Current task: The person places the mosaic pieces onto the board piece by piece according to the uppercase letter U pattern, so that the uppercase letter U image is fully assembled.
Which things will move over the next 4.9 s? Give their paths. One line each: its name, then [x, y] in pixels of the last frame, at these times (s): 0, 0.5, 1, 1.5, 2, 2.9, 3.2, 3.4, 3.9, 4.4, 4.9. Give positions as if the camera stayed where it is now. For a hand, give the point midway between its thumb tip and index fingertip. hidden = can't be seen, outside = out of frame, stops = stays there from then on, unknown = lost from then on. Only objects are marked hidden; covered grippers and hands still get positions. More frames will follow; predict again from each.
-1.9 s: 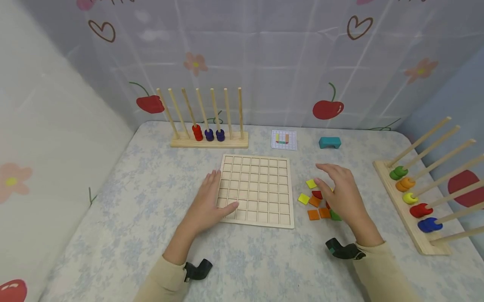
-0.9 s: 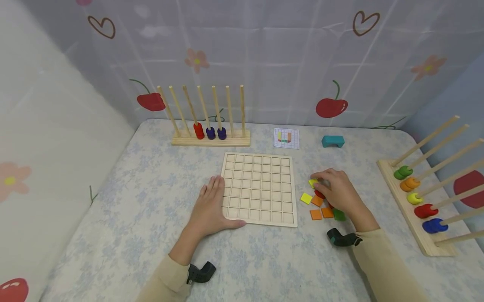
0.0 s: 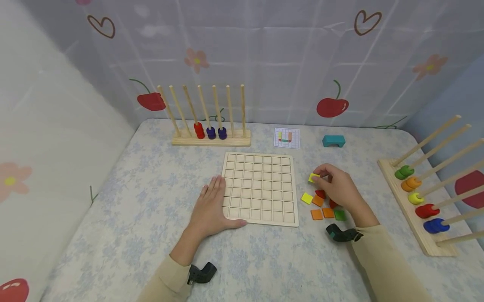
yellow square tile: [313, 178] [284, 168] [255, 164] [241, 164] stops
right hand: [315, 177] [286, 166] [255, 162] [241, 162] [240, 163] [240, 165] [241, 166] [245, 166] [274, 175] [317, 180] [330, 183]

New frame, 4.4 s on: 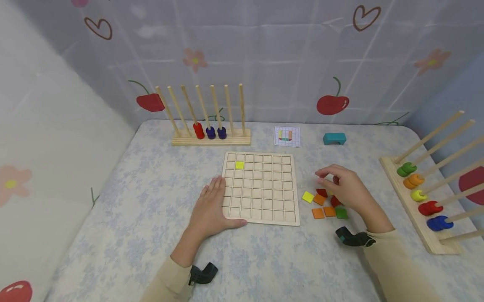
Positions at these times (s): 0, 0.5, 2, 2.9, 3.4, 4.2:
yellow square tile: [333, 190] [333, 190] [299, 176] [244, 173] [239, 173] [238, 173]
right hand: [318, 179] [331, 182] [301, 175] [246, 169] [239, 170] [239, 174]

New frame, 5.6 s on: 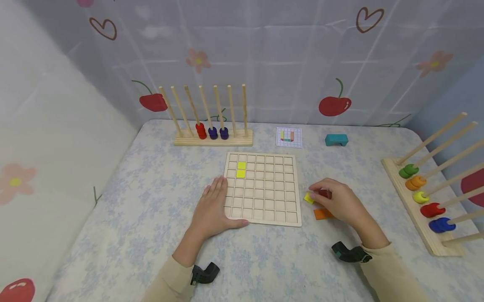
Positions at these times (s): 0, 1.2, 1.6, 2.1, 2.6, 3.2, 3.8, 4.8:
yellow square tile: [309, 198] [309, 196] [298, 186] [259, 181] [241, 181] stops
right hand: [311, 194] [310, 198] [298, 187] [260, 181] [242, 179] [240, 180] [242, 183] [316, 188]

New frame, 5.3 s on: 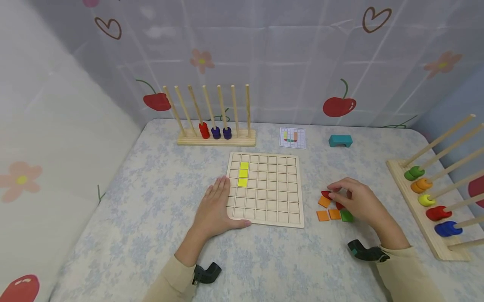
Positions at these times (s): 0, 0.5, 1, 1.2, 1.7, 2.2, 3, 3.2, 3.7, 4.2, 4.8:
red quarter-circle tile: [326, 194] [326, 193] [324, 190] [311, 188] [264, 188] [241, 190] stops
right hand: [331, 193] [329, 195] [326, 193] [313, 190] [266, 191] [243, 192] [243, 193] [243, 194] [247, 194] [281, 194] [338, 201]

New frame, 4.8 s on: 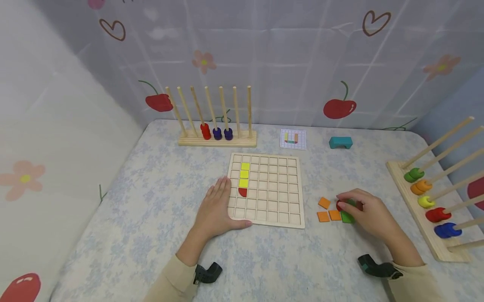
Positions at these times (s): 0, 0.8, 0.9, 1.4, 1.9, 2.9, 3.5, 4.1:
green square tile: [350, 202] [350, 203] [350, 203] [352, 202] [325, 193] [254, 191] stops
right hand: [338, 202] [349, 202] [350, 203] [353, 202] [326, 192] [255, 190] [253, 192] [254, 194]

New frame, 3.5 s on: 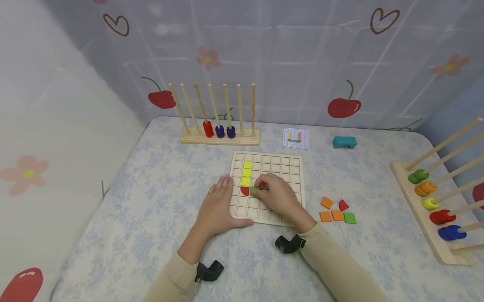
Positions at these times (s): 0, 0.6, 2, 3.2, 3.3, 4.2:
green square tile: [349, 218] [349, 218] [349, 218] [351, 217] [351, 215] [300, 198]
right hand: [255, 191] [256, 193] [347, 209] [352, 217] [352, 215] [301, 198]

